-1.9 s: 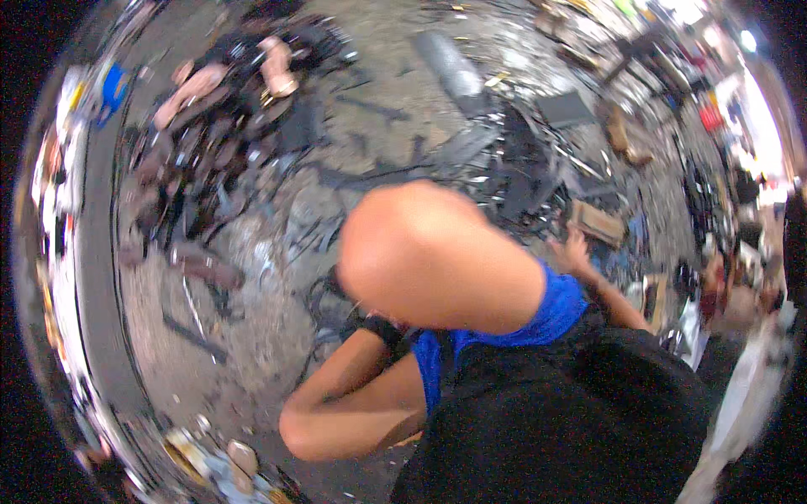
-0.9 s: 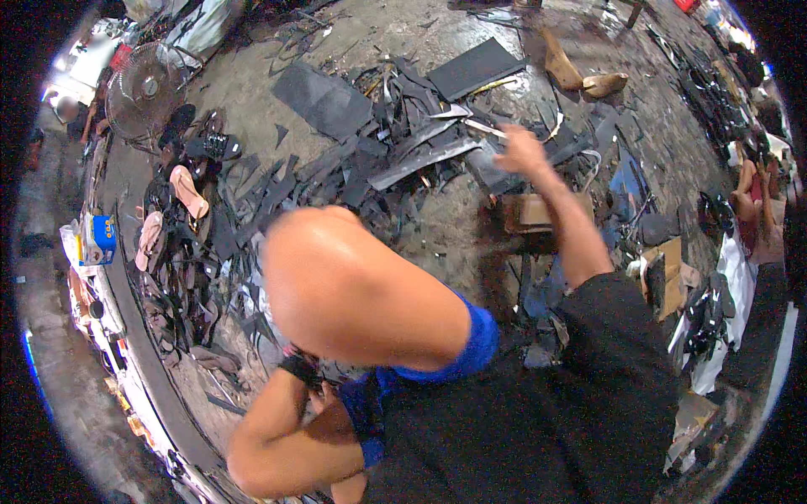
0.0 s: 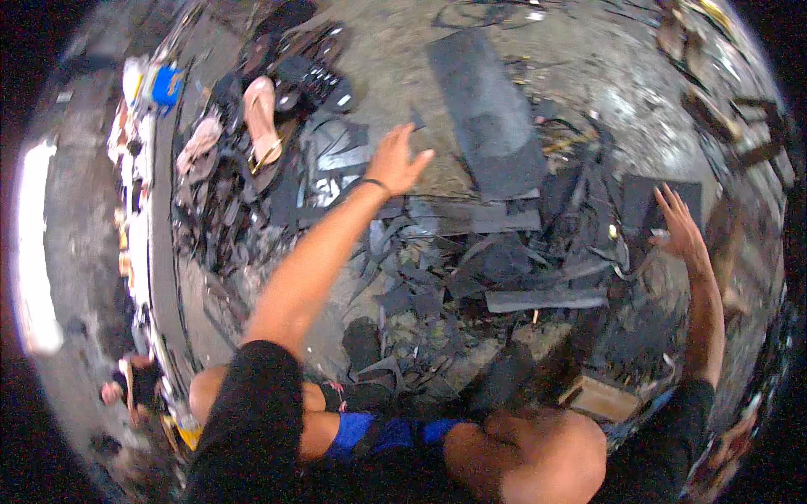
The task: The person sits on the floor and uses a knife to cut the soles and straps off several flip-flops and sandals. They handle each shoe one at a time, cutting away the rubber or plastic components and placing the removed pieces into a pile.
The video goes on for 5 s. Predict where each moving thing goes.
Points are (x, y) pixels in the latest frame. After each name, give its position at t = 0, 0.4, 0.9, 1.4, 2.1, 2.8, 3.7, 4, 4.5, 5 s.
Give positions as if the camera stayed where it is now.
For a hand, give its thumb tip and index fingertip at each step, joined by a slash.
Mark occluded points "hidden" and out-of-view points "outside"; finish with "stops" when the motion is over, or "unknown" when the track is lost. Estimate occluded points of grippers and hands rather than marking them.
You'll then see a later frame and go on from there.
pile of black rubber scraps: (492, 246) (492, 246) (446, 221) (400, 235) (400, 235) (400, 235) (400, 235) (362, 277) (378, 279) (378, 279)
rectangular black rubber sheet: (658, 208) (669, 241) (542, 182) (456, 62) (458, 86) (466, 149) (543, 152) (384, 197) (394, 183) (391, 180)
gold and white strap strip: (641, 262) (656, 274) (618, 217) (520, 114) hidden hidden (484, 179) (330, 227) (345, 214) (340, 217)
left hand: (427, 157)/(407, 130) (299, 186)/(269, 198) (366, 267)/(353, 264) (286, 291)/(267, 307) (312, 333)/(308, 318) (407, 372)/(371, 369) (343, 396)/(354, 397) (385, 396)/(372, 394) (372, 426)/(360, 425) (394, 412)/(385, 410)
right hand: (664, 243)/(662, 192) (677, 269)/(682, 254) (552, 240)/(555, 224) (512, 74)/(502, 60) (501, 102)/(499, 71) (497, 213)/(495, 196) (571, 202)/(578, 195) (428, 242)/(441, 237) (430, 228)/(453, 215) (427, 224)/(444, 204)

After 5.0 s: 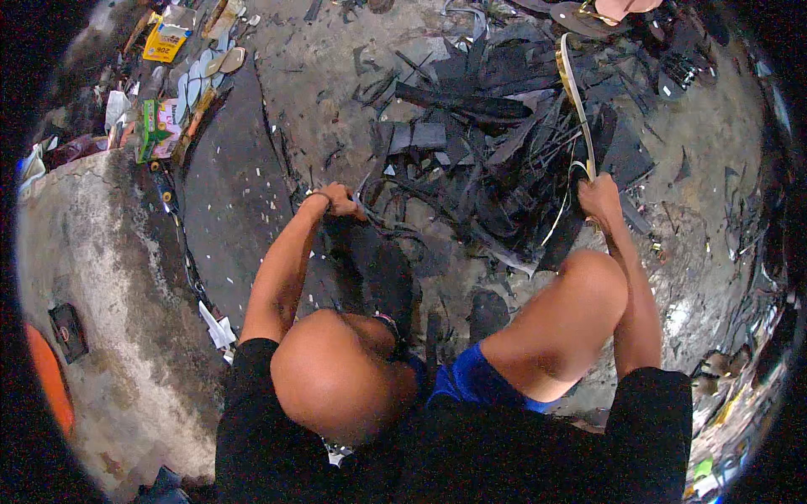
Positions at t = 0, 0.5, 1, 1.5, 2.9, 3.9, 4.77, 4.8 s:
pile of black rubber scraps: (492, 145) (492, 145) (492, 145) (492, 145) (571, 187) hidden hidden hidden
rectangular black rubber sheet: (620, 151) (616, 150) (621, 153) (651, 288) (641, 219) hidden hidden hidden
gold and white strap strip: (579, 107) (584, 105) (579, 103) (624, 201) hidden hidden hidden hidden
left hand: (356, 212)/(346, 199) (319, 236)/(318, 248) (159, 130)/(170, 154) (412, 68)/(383, 55) (574, 187)/(568, 135) unknown
right hand: (577, 180)/(594, 188) (582, 179)/(595, 192) (575, 177)/(585, 183) (633, 293)/(639, 286) (582, 233)/(586, 212) unknown

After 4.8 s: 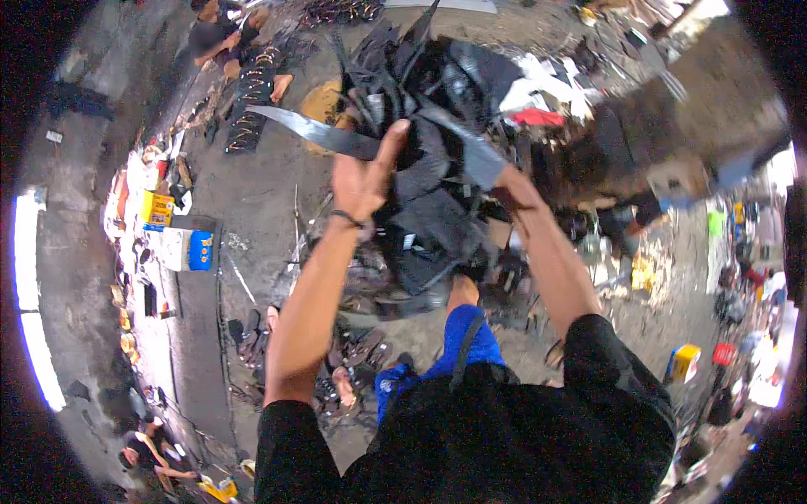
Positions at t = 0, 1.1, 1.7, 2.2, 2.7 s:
pile of black rubber scraps: (422, 151) (427, 142) (422, 150) (425, 155) (419, 167)
rectangular black rubber sheet: (482, 78) hidden hidden hidden (380, 191)
large white woven sack: (408, 191) (408, 191) (408, 191) (412, 192) (419, 204)
left hand: (402, 144)/(378, 121) (446, 150)/(449, 155) (435, 189)/(431, 180) (420, 241)/(419, 236) (383, 269)/(377, 263)
right hand: (456, 164)/(453, 142) (441, 176)/(449, 141) (446, 149)/(451, 133) (439, 143)/(444, 136) (418, 201)/(415, 196)

